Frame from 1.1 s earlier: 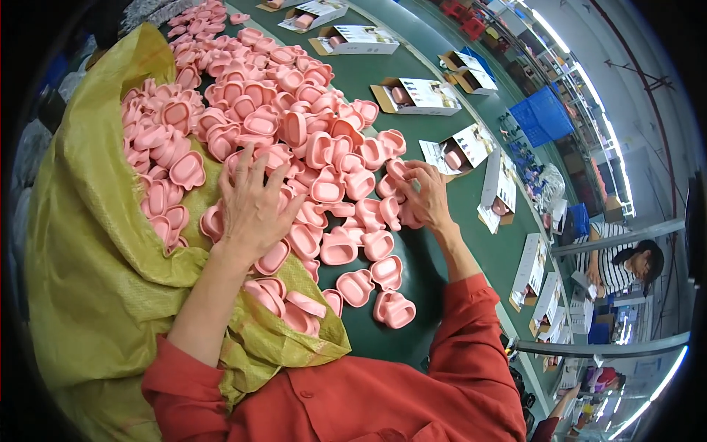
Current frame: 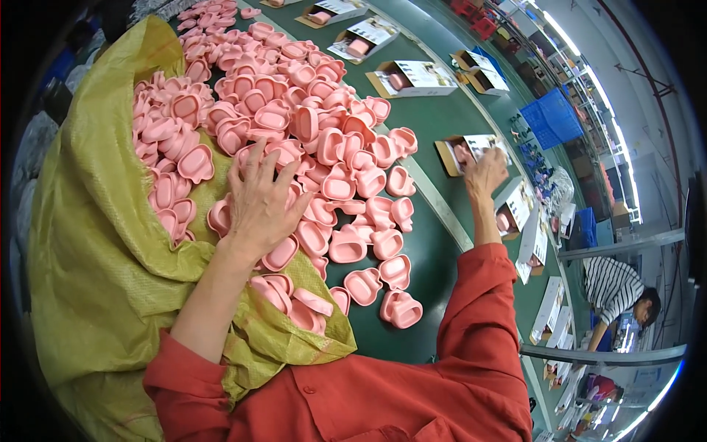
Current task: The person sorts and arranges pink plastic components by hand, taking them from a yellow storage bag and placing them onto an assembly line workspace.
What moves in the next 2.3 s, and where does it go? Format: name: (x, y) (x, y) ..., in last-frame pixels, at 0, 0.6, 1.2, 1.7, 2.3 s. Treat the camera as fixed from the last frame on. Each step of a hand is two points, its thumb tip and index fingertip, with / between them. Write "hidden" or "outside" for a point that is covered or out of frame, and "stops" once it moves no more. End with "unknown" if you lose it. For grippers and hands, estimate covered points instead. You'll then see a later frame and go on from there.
pink plastic component: (468, 161) (421, 150) (435, 166) (424, 112) (419, 97)
right hand: (471, 151)/(484, 152) (412, 117)/(422, 113) (435, 176)/(439, 174) (412, 113)/(420, 104) (415, 102)/(422, 103)

